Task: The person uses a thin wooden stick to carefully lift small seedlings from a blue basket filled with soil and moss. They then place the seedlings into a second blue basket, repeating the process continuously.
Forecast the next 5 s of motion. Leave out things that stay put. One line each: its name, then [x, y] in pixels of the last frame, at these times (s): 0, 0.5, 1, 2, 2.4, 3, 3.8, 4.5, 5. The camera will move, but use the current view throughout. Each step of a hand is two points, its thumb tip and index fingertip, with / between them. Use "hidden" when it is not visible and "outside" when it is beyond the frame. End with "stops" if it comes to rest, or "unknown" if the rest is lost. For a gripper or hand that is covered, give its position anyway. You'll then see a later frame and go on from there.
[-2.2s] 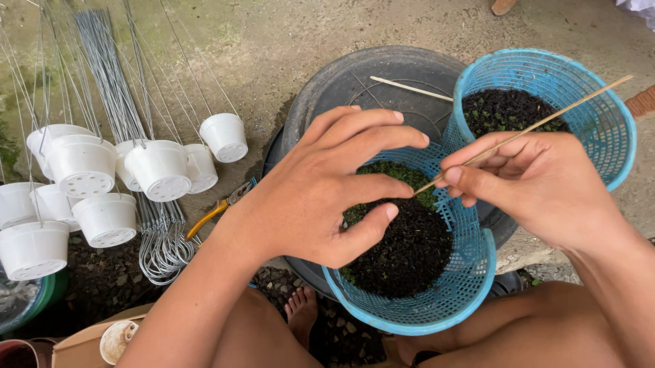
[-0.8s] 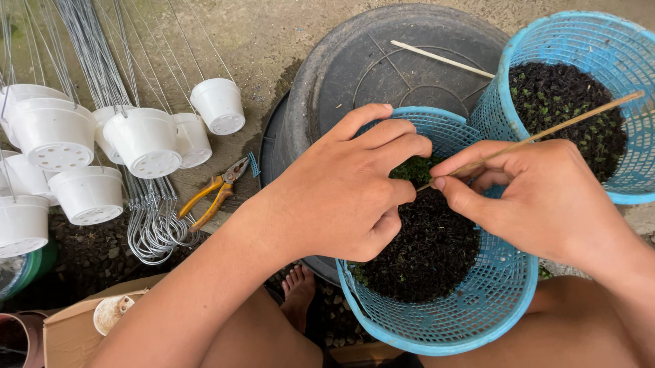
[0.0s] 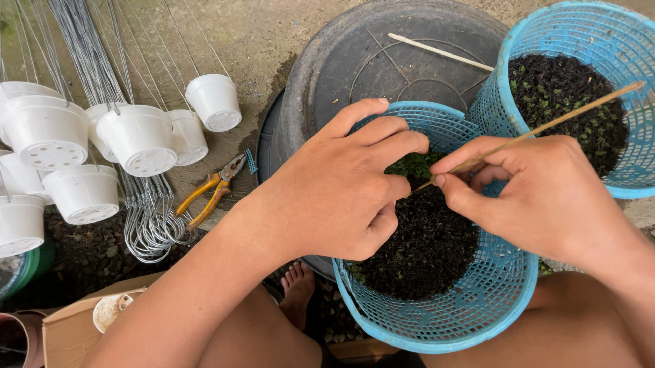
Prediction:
thin wooden stick: [528, 135] [531, 132] [522, 126] [529, 115] [541, 111] [624, 86] outside outside outside
left hand: [387, 213]/[389, 203] [390, 211]/[396, 197] [389, 213]/[389, 203] [388, 209]/[401, 196] [391, 205]/[406, 189] [429, 181]/[464, 168] [583, 57]/[622, 36] [519, 83]/[546, 66] [511, 105]/[526, 90]
right hand: [443, 184]/[446, 174] [442, 184]/[440, 169] [443, 186]/[437, 172] [453, 176]/[445, 168] [462, 166]/[452, 162] [518, 139]/[505, 133] [647, 54]/[629, 49] [590, 80]/[589, 70] [576, 96]/[579, 83]

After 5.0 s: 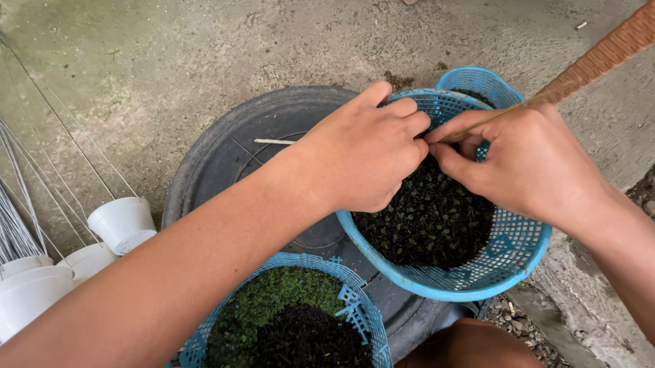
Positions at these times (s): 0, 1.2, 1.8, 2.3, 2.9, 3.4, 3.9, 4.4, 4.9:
thin wooden stick: [508, 110] [514, 118] [512, 121] [523, 107] [404, 217] [406, 222] [411, 227] [406, 273] [427, 285]
left hand: [391, 176]/[400, 159] [388, 175]/[392, 164] [388, 176]/[393, 164] [407, 162]/[427, 134] outside/[238, 356] outside outside/[257, 361] outside/[262, 360] outside/[262, 359]
right hand: [446, 156]/[447, 141] [445, 159]/[472, 165] [443, 155]/[459, 154] [466, 138]/[469, 128] [336, 290]/[323, 270] [351, 272]/[351, 261] [347, 269]/[351, 259] [338, 250]/[335, 231] [348, 262]/[343, 244]

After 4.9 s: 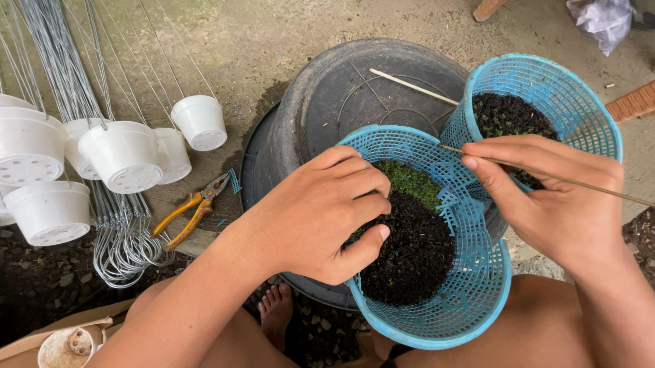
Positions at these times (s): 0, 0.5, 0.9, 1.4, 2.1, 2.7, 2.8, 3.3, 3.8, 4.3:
thin wooden stick: [548, 174] [541, 183] [518, 154] [502, 163] [500, 162] [499, 165] [499, 165] [500, 167] [502, 161] [502, 157]
left hand: [381, 239]/[377, 222] [393, 225]/[382, 215] [396, 222]/[388, 212] [400, 225]/[384, 217] [399, 226]/[385, 216] [400, 225]/[383, 217] [400, 225]/[383, 217] [398, 223]/[384, 215] [395, 227]/[386, 214] [393, 231]/[382, 217]
right hand: [472, 158]/[474, 142] [469, 176]/[466, 163] [439, 188]/[440, 178] [436, 192]/[436, 182] [438, 191]/[435, 179] [438, 192]/[439, 180] [437, 193]/[437, 181] [435, 194]/[436, 180] [438, 190]/[437, 175] [433, 195]/[434, 182]

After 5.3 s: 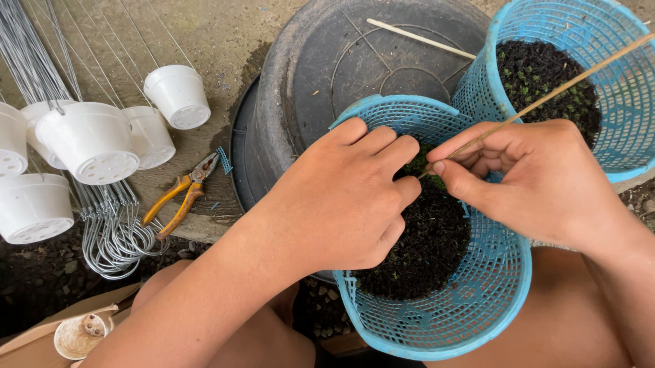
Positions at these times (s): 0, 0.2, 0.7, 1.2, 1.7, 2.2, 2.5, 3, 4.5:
thin wooden stick: [536, 104] [537, 101] [549, 94] outside outside [644, 11] [637, 14] [635, 18] [535, 112]
tiny green seedling: hidden hidden [428, 173] [589, 50] [536, 69] hidden hidden hidden hidden
left hand: [396, 219]/[390, 201] [396, 219]/[392, 199] [398, 214]/[404, 191] [386, 167]/[429, 143] [515, 60]/[539, 51] [505, 84]/[527, 80] [499, 84]/[522, 82] [495, 88]/[516, 78] [385, 190]/[386, 177]
right hand: [448, 174]/[439, 156] [449, 176]/[439, 158] [456, 166]/[445, 152] outside [577, 56]/[564, 53] [567, 72]/[561, 62] [566, 74]/[562, 62] [563, 81]/[562, 67] [440, 155]/[436, 143]

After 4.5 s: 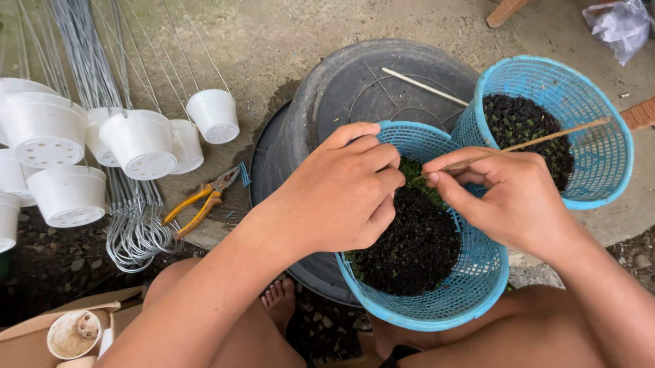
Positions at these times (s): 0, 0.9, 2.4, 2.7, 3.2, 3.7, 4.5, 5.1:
left hand: [389, 201]/[391, 191] [395, 204]/[389, 192] [397, 208]/[401, 191] [397, 211]/[401, 193] [396, 211]/[396, 195] [393, 213]/[399, 200] [393, 214]/[401, 198] [395, 217]/[405, 205]
right hand: [437, 179]/[434, 169] [440, 182]/[440, 177] [439, 184]/[439, 171] [442, 187]/[439, 174] [438, 188]/[437, 176] [436, 186]/[439, 179] [443, 191]/[440, 176] [440, 197]/[433, 181]

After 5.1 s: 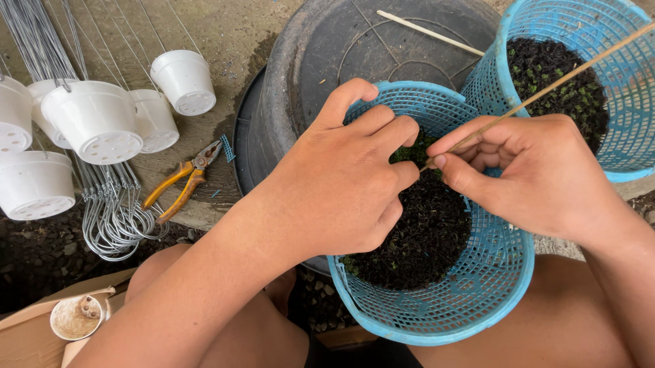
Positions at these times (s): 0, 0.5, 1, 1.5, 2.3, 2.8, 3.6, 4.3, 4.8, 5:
thin wooden stick: [537, 96] [534, 93] [538, 89] [525, 97] [518, 88] [512, 90] [548, 98] [529, 99] [539, 90] [558, 82]
left hand: [394, 198]/[406, 184] [397, 200]/[406, 191] [393, 199]/[404, 188] [389, 200]/[402, 188] [388, 199]/[408, 180] [390, 201]/[408, 190] [389, 201]/[395, 188] [390, 199]/[405, 190] [394, 200]/[413, 185] [401, 196]/[426, 178]
right hand: [447, 169]/[439, 150] [448, 170]/[438, 153] [449, 164]/[440, 150] [445, 169]/[436, 155] [449, 165]/[437, 154] [448, 165]/[436, 156] [457, 164]/[450, 147] [447, 170]/[438, 157] [454, 153]/[444, 149] [466, 148]/[456, 143]

